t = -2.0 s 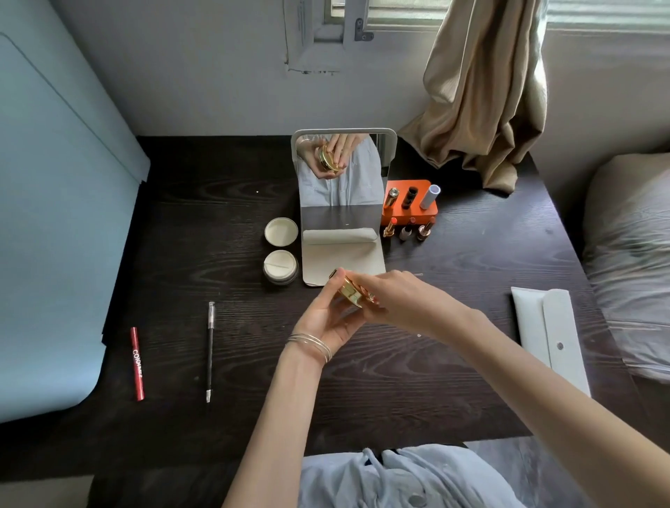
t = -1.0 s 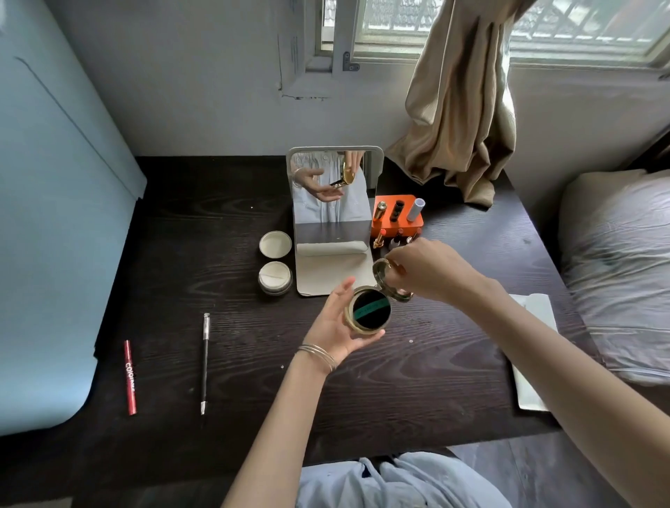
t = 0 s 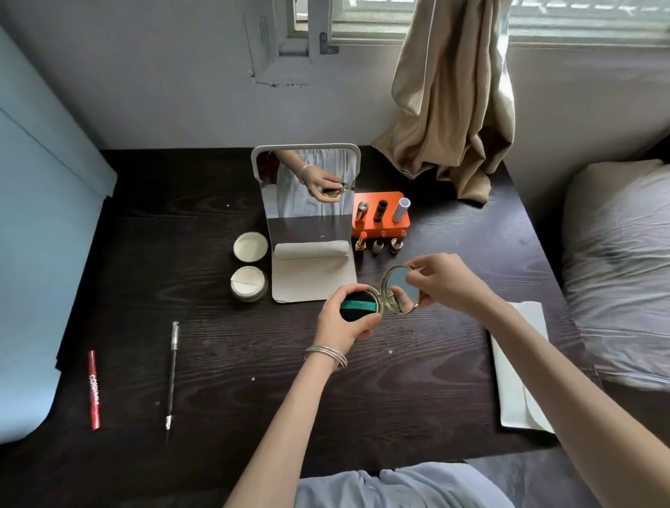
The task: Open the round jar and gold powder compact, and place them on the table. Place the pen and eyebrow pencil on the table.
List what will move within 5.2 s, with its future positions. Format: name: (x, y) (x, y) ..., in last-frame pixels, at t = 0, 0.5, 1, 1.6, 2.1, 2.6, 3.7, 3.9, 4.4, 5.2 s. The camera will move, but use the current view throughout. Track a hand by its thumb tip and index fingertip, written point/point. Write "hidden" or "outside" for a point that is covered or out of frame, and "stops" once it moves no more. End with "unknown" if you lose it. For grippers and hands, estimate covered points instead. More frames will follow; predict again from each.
gold powder compact: (361, 306) (383, 292) (386, 284) (383, 285) stops
black eyebrow pencil: (172, 380) (172, 380) (172, 380) (172, 380) (172, 380) (172, 380) (172, 380) (172, 380) (172, 380) (183, 342)
clear pencil cap: (175, 334) (175, 334) (175, 334) (175, 334) (175, 334) (175, 334) (175, 334) (175, 334) (175, 334) (194, 311)
left hand: (380, 317)/(371, 289) (399, 305)/(373, 270) (401, 293)/(376, 264) (393, 301)/(373, 266) (392, 300)/(372, 266) (386, 297)/(358, 266) (182, 310)/(185, 292) (116, 336)/(118, 318) (63, 384)/(64, 364) (182, 361)/(182, 346)
right hand: (410, 274)/(404, 271) (431, 260)/(421, 260) (428, 255)/(417, 255) (422, 257)/(414, 254) (422, 253)/(411, 251) (423, 250)/(416, 238) (231, 299)/(231, 268) (177, 317)/(173, 288) (137, 342)/(129, 324) (179, 349)/(182, 342)

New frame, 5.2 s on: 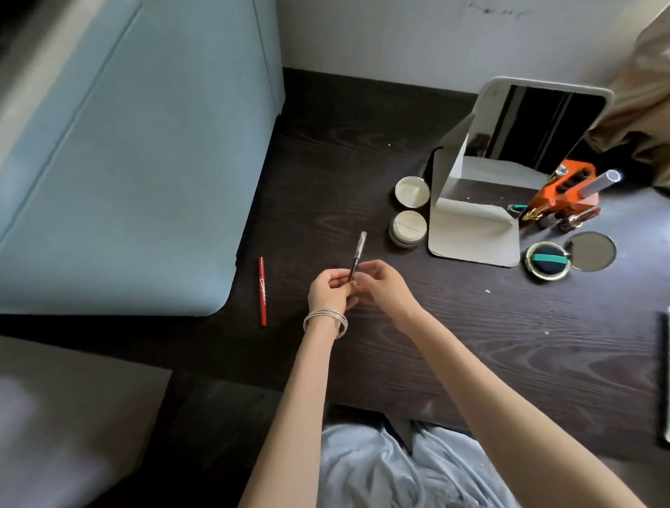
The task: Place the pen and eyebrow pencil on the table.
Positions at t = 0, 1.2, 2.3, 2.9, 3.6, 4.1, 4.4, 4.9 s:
black eyebrow pencil: (353, 270) (517, 263) (548, 323) (483, 259) (444, 228) (452, 217) (516, 204) (516, 204)
clear pencil cap: (361, 243) (469, 228) hidden hidden (403, 245) (398, 238) (409, 241) (429, 247)
left hand: (353, 287)/(353, 274) (498, 240)/(501, 247) (462, 266)/(486, 265) (459, 270)/(457, 263) (414, 260)/(418, 255) (418, 259)/(422, 248) (465, 264)/(471, 254) (481, 274)/(491, 263)
right hand: (355, 276)/(355, 269) (489, 252)/(488, 282) (490, 266)/(476, 272) (461, 252)/(459, 253) (424, 250)/(441, 256) (436, 241)/(438, 247) (446, 263)/(444, 241) (463, 273)/(458, 255)

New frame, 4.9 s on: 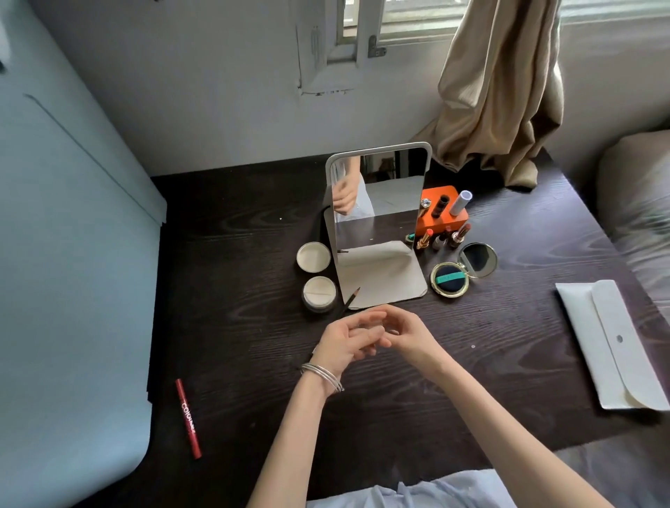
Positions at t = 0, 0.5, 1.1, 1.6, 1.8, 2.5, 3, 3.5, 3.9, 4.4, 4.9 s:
clear pencil cap: (338, 309) (358, 311) (360, 310) (393, 290) (409, 274) (426, 256) (425, 258) hidden hidden hidden (427, 255)
left hand: (383, 328)/(388, 315) (358, 317)/(356, 306) (365, 313)/(364, 304) (383, 290)/(384, 286) (407, 275)/(414, 271) (409, 284)/(419, 277) (405, 288)/(416, 280) stops
right hand: (365, 335)/(359, 317) (364, 315)/(367, 311) (368, 315)/(362, 306) (398, 289)/(397, 285) (410, 277)/(410, 269) (428, 258)/(427, 256) (428, 259)/(427, 257) (431, 259)/(428, 258) (431, 258)/(429, 258) (426, 260)/(428, 256) (433, 265)/(445, 253)

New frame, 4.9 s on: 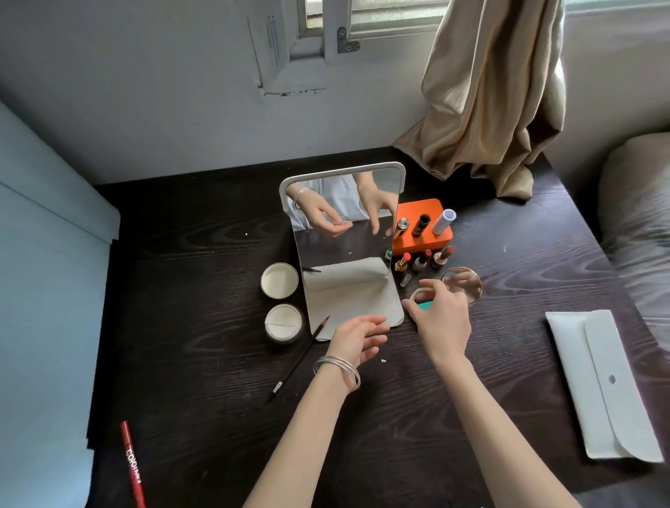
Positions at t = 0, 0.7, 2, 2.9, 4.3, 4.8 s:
red eyeliner pen: (133, 465) (133, 465) (202, 435) (382, 376) (356, 381) (338, 365)
red pen cap: (126, 432) (126, 432) (225, 417) (386, 343) (384, 342) (374, 356)
left hand: (374, 327)/(387, 320) (336, 358)/(347, 346) (185, 450)/(184, 443) (388, 386)/(377, 377) (348, 390)/(346, 390) (344, 370)/(343, 368)
right hand: (408, 297)/(422, 283) (352, 340)/(365, 311) (230, 430)/(207, 416) (375, 357)/(374, 373) (388, 343)/(384, 351) (378, 368)/(376, 356)

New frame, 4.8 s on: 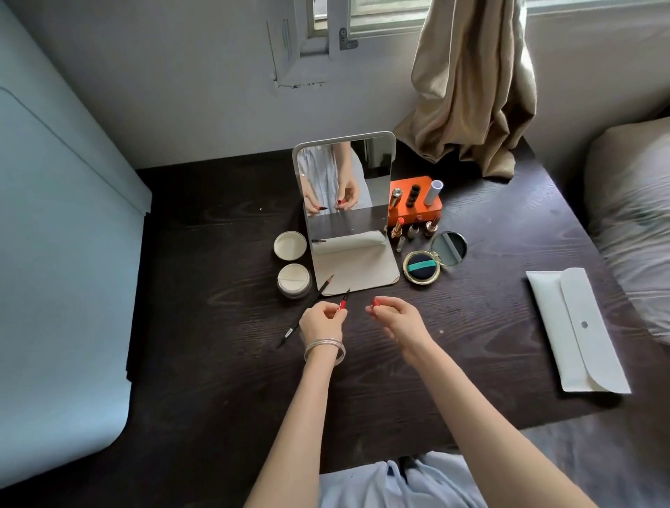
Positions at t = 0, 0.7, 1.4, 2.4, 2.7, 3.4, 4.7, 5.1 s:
red eyeliner pen: (341, 308) (335, 303) (331, 301) (327, 311) stops
red pen cap: (373, 305) (366, 307) (364, 309) (395, 272) (416, 250) (415, 245) stops
left hand: (346, 311)/(346, 310) (338, 302)/(331, 299) (336, 300)/(327, 296) (390, 276)/(391, 272) (407, 264)/(404, 255) (399, 267)/(407, 261) (409, 258)/(415, 253) (445, 280)/(449, 272)
right hand: (375, 309)/(374, 302) (363, 309)/(362, 302) (359, 310)/(360, 304) (392, 274)/(394, 267) (414, 249)/(416, 247) (417, 241)/(420, 240) (418, 239)/(428, 232) (459, 273)/(476, 265)

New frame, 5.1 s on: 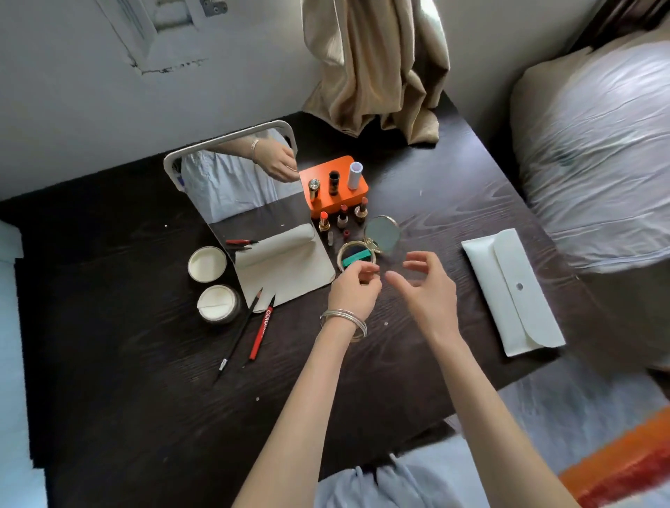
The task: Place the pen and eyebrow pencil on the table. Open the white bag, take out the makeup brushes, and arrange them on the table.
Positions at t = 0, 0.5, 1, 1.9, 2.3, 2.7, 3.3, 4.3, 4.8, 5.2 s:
white snap pouch: (512, 292) (512, 292) (513, 290) (366, 381) (346, 384) (347, 380) (349, 381) (346, 373) (347, 373) (357, 383)
left hand: (377, 277)/(379, 267) (478, 293)/(464, 281) (503, 287)/(468, 278) (370, 392)/(363, 379) (356, 409)/(355, 395) (325, 393)/(328, 393) (322, 400)/(321, 383) (338, 400)/(334, 404) (343, 410)/(331, 405) (339, 408)/(328, 407)
right hand: (387, 271)/(405, 257) (484, 283)/(497, 267) (514, 283)/(521, 270) (369, 375)/(349, 352) (347, 382)/(321, 371) (356, 382)/(321, 365) (345, 381)/(333, 368) (351, 342)/(336, 334) (327, 347)/(342, 354) (356, 379)/(351, 392)

